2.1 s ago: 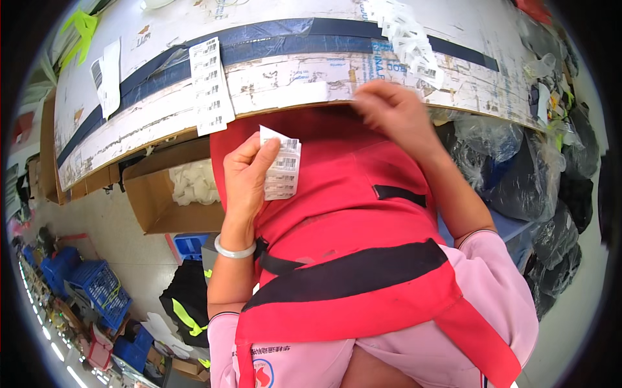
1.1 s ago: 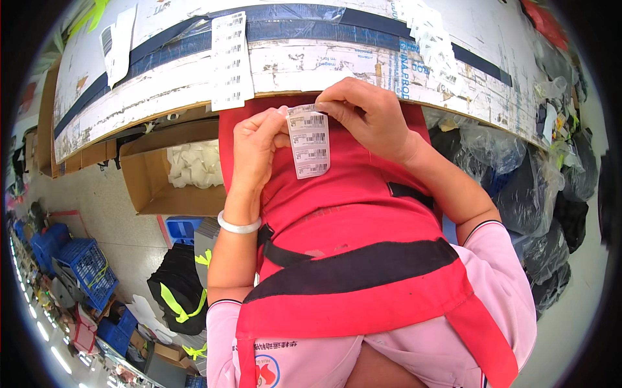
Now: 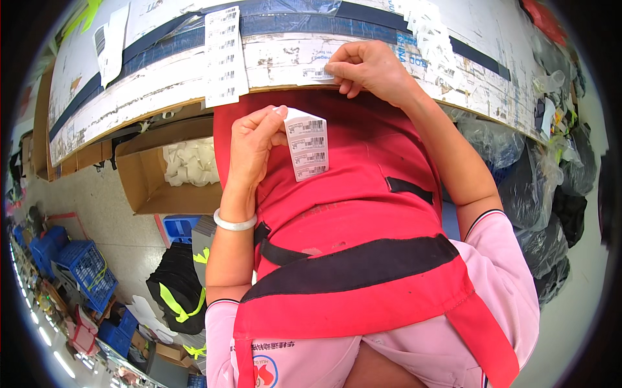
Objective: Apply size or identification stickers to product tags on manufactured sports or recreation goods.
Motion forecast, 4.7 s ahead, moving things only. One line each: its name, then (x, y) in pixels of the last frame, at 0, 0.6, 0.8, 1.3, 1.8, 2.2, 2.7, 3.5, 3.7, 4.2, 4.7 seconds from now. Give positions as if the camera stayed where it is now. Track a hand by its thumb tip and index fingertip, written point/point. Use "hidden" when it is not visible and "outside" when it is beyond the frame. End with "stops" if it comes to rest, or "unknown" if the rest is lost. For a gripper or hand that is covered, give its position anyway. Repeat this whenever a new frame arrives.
white barcode sticker backing strip: (307, 145) (308, 145) (304, 144) (304, 140) (292, 143) (301, 150) (303, 144) (301, 143) stops
small barcode sticker: (317, 73) (323, 72) (369, 72) (442, 69) (446, 71) (446, 71) hidden hidden hidden hidden hidden
small barcode sticker: (306, 127) (311, 126) (310, 125) (314, 125) (297, 140) (293, 136) (321, 75) (316, 73) (315, 73) (316, 74) (442, 66)
small barcode sticker: (308, 144) (312, 143) (310, 143) (312, 142) (301, 154) (303, 150) (305, 140) stops
left hand: (281, 109)/(293, 118) (282, 107)/(295, 113) (278, 110)/(289, 114) (276, 106)/(292, 108) (256, 114)/(252, 87) (300, 147)/(300, 128) (279, 114)/(300, 118) (275, 111)/(298, 117) (273, 109)/(298, 117) (273, 106)/(299, 114) (265, 117)/(287, 110)
right hand: (328, 66)/(331, 72) (333, 69)/(334, 73) (376, 68)/(373, 71) (443, 71)/(464, 62) (314, 144)/(313, 147) (316, 130)/(313, 132) (337, 70)/(337, 75) (329, 67)/(332, 73) (329, 67)/(331, 72) (327, 67)/(330, 72) (449, 62)/(448, 66)

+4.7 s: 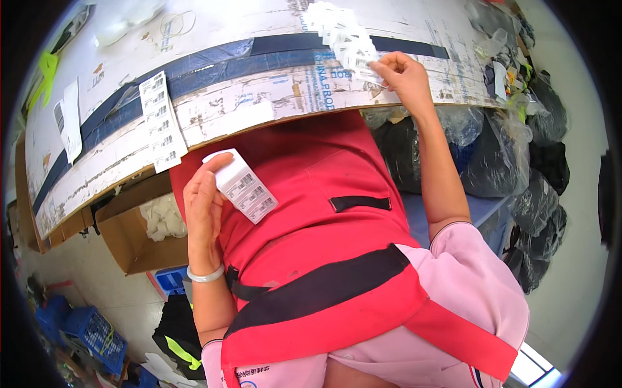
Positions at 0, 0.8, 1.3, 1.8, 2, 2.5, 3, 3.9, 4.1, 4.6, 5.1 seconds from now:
white barcode sticker backing strip: (242, 186) (248, 195) (251, 195) (247, 194) (248, 191) (248, 191) (247, 192) (244, 187) (238, 182) (241, 176) (246, 191)
small barcode sticker: (241, 184) (231, 182) (233, 182) (244, 118) (241, 119) (241, 118) (243, 119) (373, 77) hidden hidden hidden
small barcode sticker: (251, 197) (249, 192) (253, 192) (250, 202) (252, 200) (252, 200) (253, 202) (252, 196) (242, 180) (245, 164) (246, 115)
small barcode sticker: (260, 210) (255, 207) (259, 207) (256, 219) (259, 215) (259, 214) (260, 216) (263, 211) (255, 196) (258, 179) (261, 214)
left hand: (207, 170)/(227, 158) (244, 186)/(246, 173) (252, 178)/(255, 179) (218, 165)/(244, 165) (220, 165)/(244, 165) (222, 164)/(244, 163) (223, 167)/(244, 164) (239, 185)/(245, 174) (242, 190)/(247, 179) (229, 182)/(249, 185) (225, 174)/(249, 181)
right hand: (375, 63)/(376, 67) (254, 179)/(257, 182) (257, 168)/(255, 165) (260, 103)/(264, 107) (257, 104)/(261, 107) (256, 105)/(261, 109) (258, 106)/(262, 109) (274, 196)/(278, 194) (259, 185)/(262, 188) (257, 155)/(258, 155) (257, 104)/(261, 108)

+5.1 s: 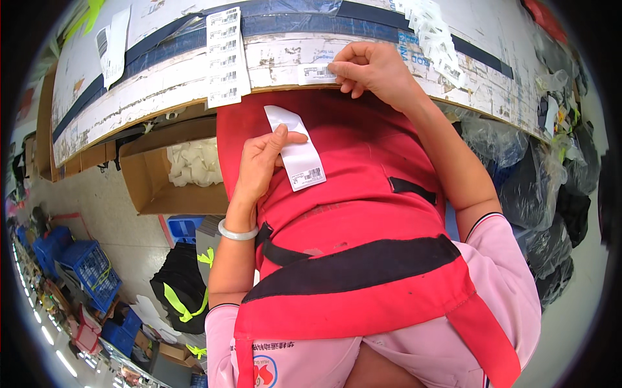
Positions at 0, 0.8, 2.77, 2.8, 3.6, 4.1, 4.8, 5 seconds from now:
white barcode sticker backing strip: (298, 150) (298, 150) (292, 141) (293, 141) (292, 138) (292, 140) (240, 158) (200, 162)
small barcode sticker: (308, 178) (307, 177) (324, 81) (323, 79) (317, 73) (327, 73) (441, 68) (439, 49)
left hand: (281, 127)/(302, 140) (284, 128)/(302, 139) (283, 135)/(303, 145) (285, 134)/(304, 145) (290, 137)/(305, 144) (291, 140)/(305, 144) (233, 159)/(235, 141) (189, 167)/(190, 156)
right hand: (334, 64)/(335, 69) (328, 66)/(331, 72) (338, 78)/(338, 83) (341, 71)/(340, 77) (332, 66)/(334, 70) (343, 67)/(342, 74) (447, 70)/(458, 69) (439, 60)/(443, 51)

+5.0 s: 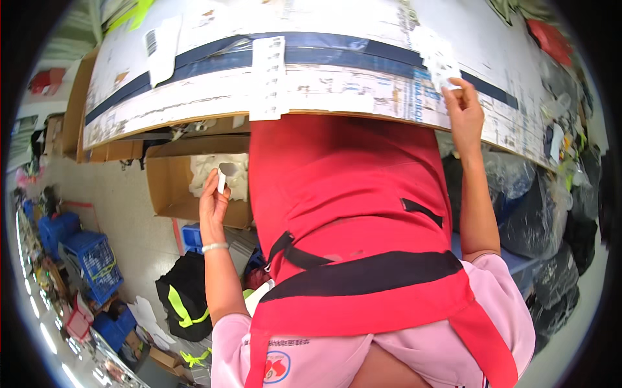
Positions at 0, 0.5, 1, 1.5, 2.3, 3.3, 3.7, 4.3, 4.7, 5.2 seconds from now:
white barcode sticker backing strip: (267, 78) (259, 81) (255, 109) (295, 124) (295, 176) (302, 175) (312, 171) (314, 163) stops
small barcode sticker: hidden hidden hidden (296, 83) (295, 146) (304, 149) (318, 141) (343, 104) stops
small barcode sticker: hidden hidden hidden (296, 101) hidden hidden hidden (316, 138) stops
small barcode sticker: hidden hidden hidden (295, 118) hidden hidden hidden (314, 155) stops
small barcode sticker: hidden hidden hidden (295, 136) hidden hidden hidden (313, 170) stops
left hand: (214, 179)/(216, 169) (228, 192)/(223, 188) (260, 155)/(273, 154) (275, 141)/(290, 136) (302, 147)/(306, 146) (312, 153)/(312, 142) (322, 151)/(324, 148) (306, 138)/(315, 139) stops
right hand: (444, 91)/(448, 83) (271, 121)/(267, 108) (287, 136)/(287, 134) (304, 158)/(305, 162) (318, 138)/(314, 144) (320, 152)/(313, 157) (333, 138)/(330, 140) (355, 98)/(355, 104) stops

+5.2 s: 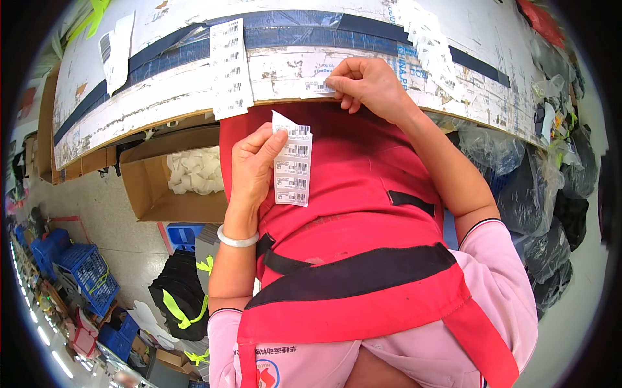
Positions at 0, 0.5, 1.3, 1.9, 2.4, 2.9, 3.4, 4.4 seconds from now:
small barcode sticker: (319, 86) (324, 84) (438, 73) hidden hidden hidden hidden hidden
small barcode sticker: (294, 131) (298, 131) (305, 132) (296, 138) (324, 87) (320, 86) (319, 87) (440, 80)
small barcode sticker: (294, 149) (300, 149) (311, 152) (295, 153) (292, 149) (294, 146) stops
left hand: (284, 133)/(293, 133) (286, 132)/(294, 130) (293, 134)/(300, 130) (285, 128)/(294, 132) (270, 117)/(286, 125) (272, 116)/(287, 125) (273, 116)/(287, 125) (257, 114)/(276, 116)
right hand: (331, 80)/(333, 86) (338, 81)/(338, 86) (429, 85)/(434, 77) (317, 153)/(318, 145) (340, 82)/(341, 87) (332, 79)/(335, 84) (330, 79)/(335, 84) (451, 85)/(459, 87)

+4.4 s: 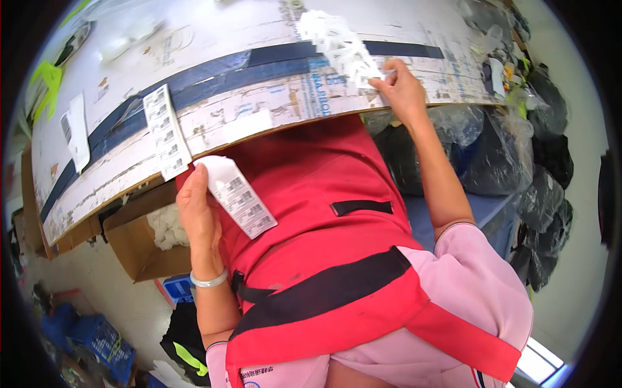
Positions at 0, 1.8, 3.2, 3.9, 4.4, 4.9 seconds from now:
white barcode sticker backing strip: (238, 197) (251, 203) (249, 199) (250, 196) (252, 205) (253, 204)
small barcode sticker: (231, 187) (238, 130) (348, 70) (358, 82) hidden hidden
small barcode sticker: (241, 201) (249, 201) (247, 198) (239, 186) (250, 122) (248, 124)
left hand: (198, 166)/(216, 163) (220, 168)/(244, 171) (231, 184)/(239, 173) (248, 190)/(252, 180) (226, 176)/(250, 182) (231, 175)/(250, 180)
right hand: (379, 79)/(388, 78) (255, 115)/(260, 118) (339, 93)/(347, 83) (256, 173)/(257, 170) (258, 112)/(262, 115) (254, 115)/(259, 117)

